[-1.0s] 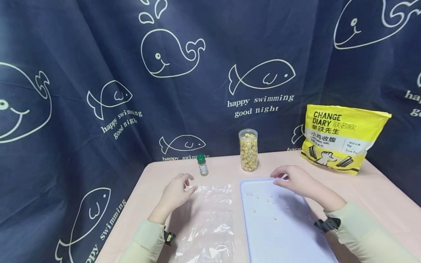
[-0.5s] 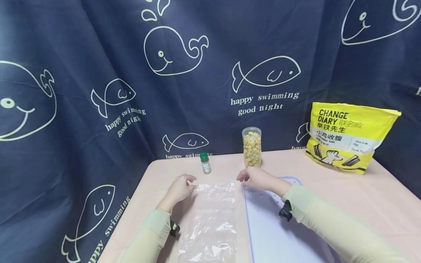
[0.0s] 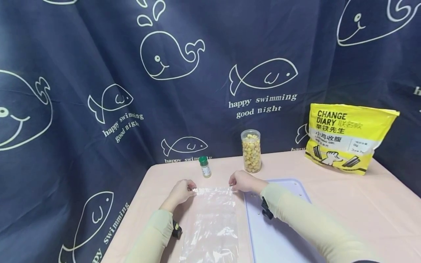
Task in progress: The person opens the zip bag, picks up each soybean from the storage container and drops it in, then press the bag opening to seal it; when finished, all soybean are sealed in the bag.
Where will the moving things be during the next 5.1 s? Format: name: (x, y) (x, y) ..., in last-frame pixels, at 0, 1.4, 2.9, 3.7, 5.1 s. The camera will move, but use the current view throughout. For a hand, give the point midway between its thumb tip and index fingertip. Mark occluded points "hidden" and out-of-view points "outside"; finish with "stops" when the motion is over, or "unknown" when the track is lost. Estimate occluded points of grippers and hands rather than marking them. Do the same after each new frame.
clear plastic zip bag: (212, 226) (214, 229) (219, 227) (222, 227) (220, 221)
left hand: (200, 191) (200, 193) (222, 191) (223, 195) (219, 186)

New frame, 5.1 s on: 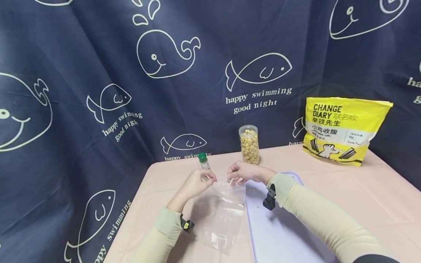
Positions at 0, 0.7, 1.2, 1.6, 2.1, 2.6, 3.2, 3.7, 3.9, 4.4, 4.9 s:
soybean: hidden hidden hidden hidden (250, 191) (250, 190) (237, 173) (216, 178) (215, 179) hidden hidden
left hand: (218, 181) (217, 187) (218, 190) (211, 187) stops
right hand: (233, 180) (232, 180) (231, 178) (248, 177) (254, 188) (254, 191) (242, 174) (221, 179) (221, 180) (244, 178) (257, 190)

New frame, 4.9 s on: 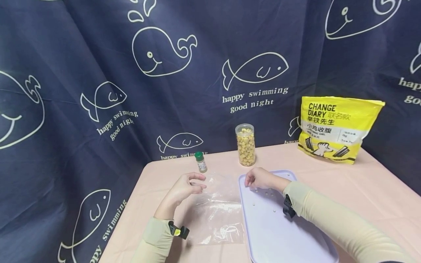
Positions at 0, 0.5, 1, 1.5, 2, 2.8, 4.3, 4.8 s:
soybean: (249, 186) (248, 184) (222, 170) (219, 171) hidden hidden hidden hidden
right hand: (253, 188) (250, 184) (226, 170) (224, 170) (255, 182) (257, 186) (241, 175) (255, 201)

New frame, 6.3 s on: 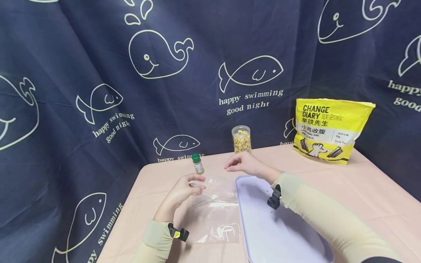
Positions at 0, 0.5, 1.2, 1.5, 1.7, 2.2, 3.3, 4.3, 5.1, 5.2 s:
soybean: (226, 169) (215, 175) hidden hidden hidden hidden hidden hidden hidden hidden
soybean: hidden hidden (265, 195) (265, 195) (265, 195) (264, 194) (214, 177) hidden hidden hidden
right hand: (230, 170) (220, 176) (255, 181) (265, 191) (267, 194) (267, 195) (219, 178) (261, 179) (271, 192) (271, 191)

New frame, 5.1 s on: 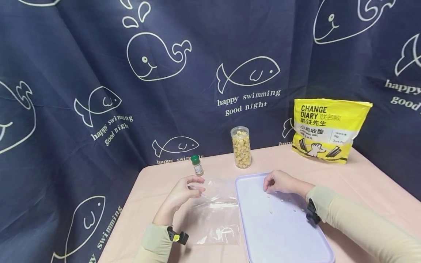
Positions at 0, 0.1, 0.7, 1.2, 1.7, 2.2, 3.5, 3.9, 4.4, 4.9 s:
soybean: (266, 191) (266, 191) (236, 173) (214, 178) hidden hidden hidden hidden hidden hidden
soybean: hidden hidden hidden hidden hidden (282, 175) (264, 168) (228, 173) (219, 175) hidden
right hand: (270, 192) (270, 192) (241, 174) (219, 179) (249, 166) (284, 171) (268, 168) (232, 173) (225, 175) (268, 178)

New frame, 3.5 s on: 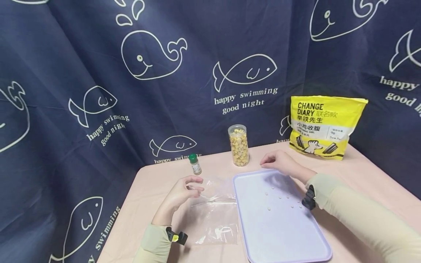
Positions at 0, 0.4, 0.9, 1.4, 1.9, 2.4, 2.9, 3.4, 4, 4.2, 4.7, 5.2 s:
soybean: (262, 166) (226, 171) (217, 173) hidden hidden hidden hidden hidden hidden hidden hidden hidden
soybean: (272, 188) (272, 188) (272, 188) (272, 188) (271, 186) (263, 178) (224, 172) (213, 179) hidden hidden hidden hidden
right hand: (266, 166) (230, 171) (223, 174) (266, 176) (276, 188) (266, 180) (228, 173) (219, 180) (258, 181) (267, 189) (271, 196) (268, 191)

